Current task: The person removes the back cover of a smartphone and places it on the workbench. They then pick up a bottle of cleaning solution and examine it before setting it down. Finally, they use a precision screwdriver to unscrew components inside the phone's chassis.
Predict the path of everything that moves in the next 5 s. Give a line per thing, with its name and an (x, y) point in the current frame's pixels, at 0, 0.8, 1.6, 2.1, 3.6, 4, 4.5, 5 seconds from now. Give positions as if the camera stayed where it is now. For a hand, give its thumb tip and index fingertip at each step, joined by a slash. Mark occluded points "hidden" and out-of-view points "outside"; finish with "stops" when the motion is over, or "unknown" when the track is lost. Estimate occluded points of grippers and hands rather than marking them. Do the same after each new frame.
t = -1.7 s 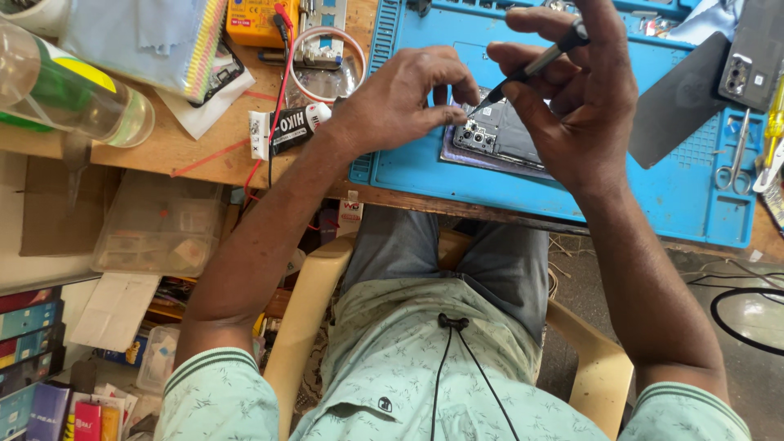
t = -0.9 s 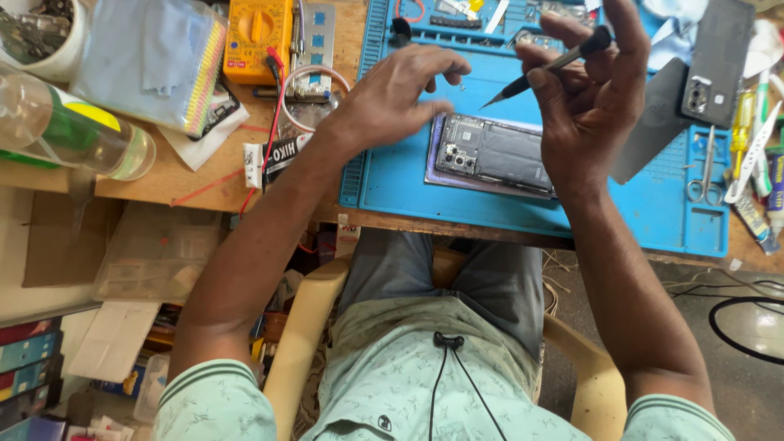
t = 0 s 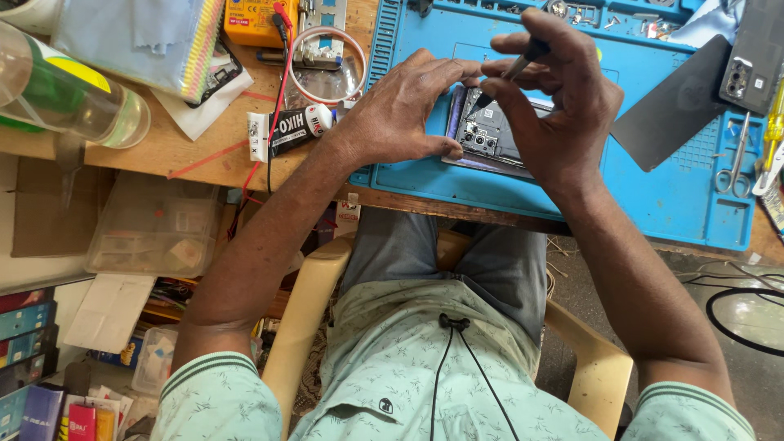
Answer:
black and silver precision screwdriver: (511, 74) (493, 67) (508, 63) (501, 65) outside (534, 40) (519, 52) (500, 51)
left hand: (459, 160)/(479, 70) (488, 109)/(499, 38) (486, 102)/(503, 41) (477, 103)/(500, 37) (486, 55)/(490, 45) (456, 161)/(489, 52) (462, 165)/(480, 56) (480, 95)/(500, 15)
right hand: (488, 81)/(527, 25) (482, 83)/(503, 12) (483, 88)/(512, 15) (484, 95)/(498, 13) (564, 9)/outside (511, 66)/outside (488, 78)/outside (489, 80)/outside

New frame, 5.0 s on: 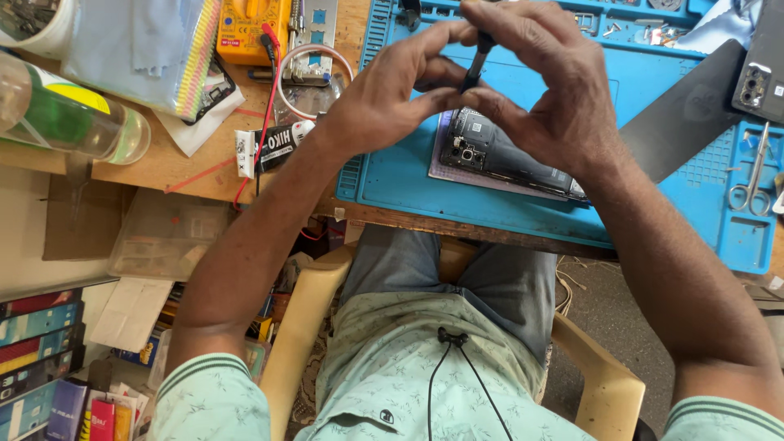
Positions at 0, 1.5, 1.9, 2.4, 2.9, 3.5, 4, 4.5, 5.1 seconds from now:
black and silver precision screwdriver: (475, 67) (486, 69) (489, 67) (495, 61) (573, 5) (531, 48) (529, 48) (526, 49) (554, 27)
left hand: (464, 111)/(480, 30) (477, 108)/(471, 71) (473, 107)/(484, 32) (449, 90)/(468, 63) (473, 70)/(468, 64) (449, 165)/(481, 78) (445, 180)/(477, 83) (452, 155)/(479, 73) (486, 99)/(483, 85)
right hand: (469, 96)/(482, 13) (486, 95)/(499, 56) (481, 92)/(506, 16) (485, 84)/(522, 4) (538, 23)/outside (519, 60)/outside (516, 60)/outside (519, 67)/(544, 0) (540, 44)/(576, 4)

